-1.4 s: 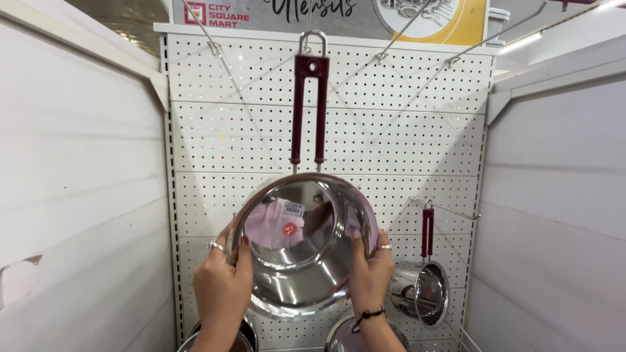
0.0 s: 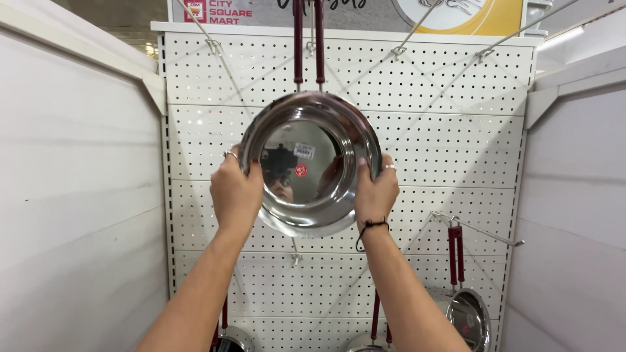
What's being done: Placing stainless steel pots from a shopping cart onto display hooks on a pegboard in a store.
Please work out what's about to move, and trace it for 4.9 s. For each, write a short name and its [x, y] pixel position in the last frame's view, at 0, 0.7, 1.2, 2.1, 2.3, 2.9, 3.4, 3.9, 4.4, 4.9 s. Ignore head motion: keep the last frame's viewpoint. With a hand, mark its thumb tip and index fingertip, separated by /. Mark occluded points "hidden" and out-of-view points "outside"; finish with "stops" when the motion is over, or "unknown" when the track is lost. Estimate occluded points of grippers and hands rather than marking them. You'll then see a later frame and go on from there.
steel saucepan with maroon handle: [309, 163] [313, 150] [314, 158] [309, 161] [322, 166] [322, 166] [322, 166] hidden hidden hidden
left hand: [255, 161]/[249, 151] [265, 147]/[256, 134] [269, 157]/[259, 146] [260, 186]/[242, 170] [259, 196]/[240, 174] outside/[64, 318] outside unknown
right hand: [363, 160]/[370, 159] [359, 148]/[368, 145] [359, 155]/[366, 152] [333, 189]/[349, 168] [321, 200]/[330, 182] [188, 336]/[200, 309] outside outside outside outside

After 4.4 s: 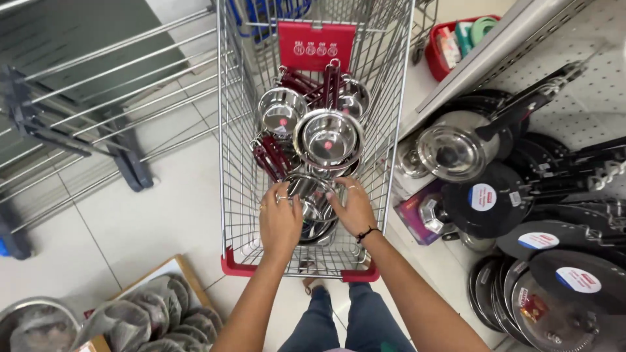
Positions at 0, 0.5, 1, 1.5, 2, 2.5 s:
nested steel saucepans with maroon handles: [311, 198] [309, 199] [305, 199] [295, 207] [306, 194] [348, 179]
left hand: [296, 197]/[286, 183] [295, 202]/[273, 192] [291, 207]/[275, 187] [270, 219]/[265, 198] [276, 200]/[275, 172] [311, 170]/[310, 144]
right hand: [329, 194]/[338, 181] [334, 211]/[343, 199] [331, 200]/[337, 194] [321, 195]/[337, 206] [333, 172]/[338, 168] [385, 151]/[392, 149]

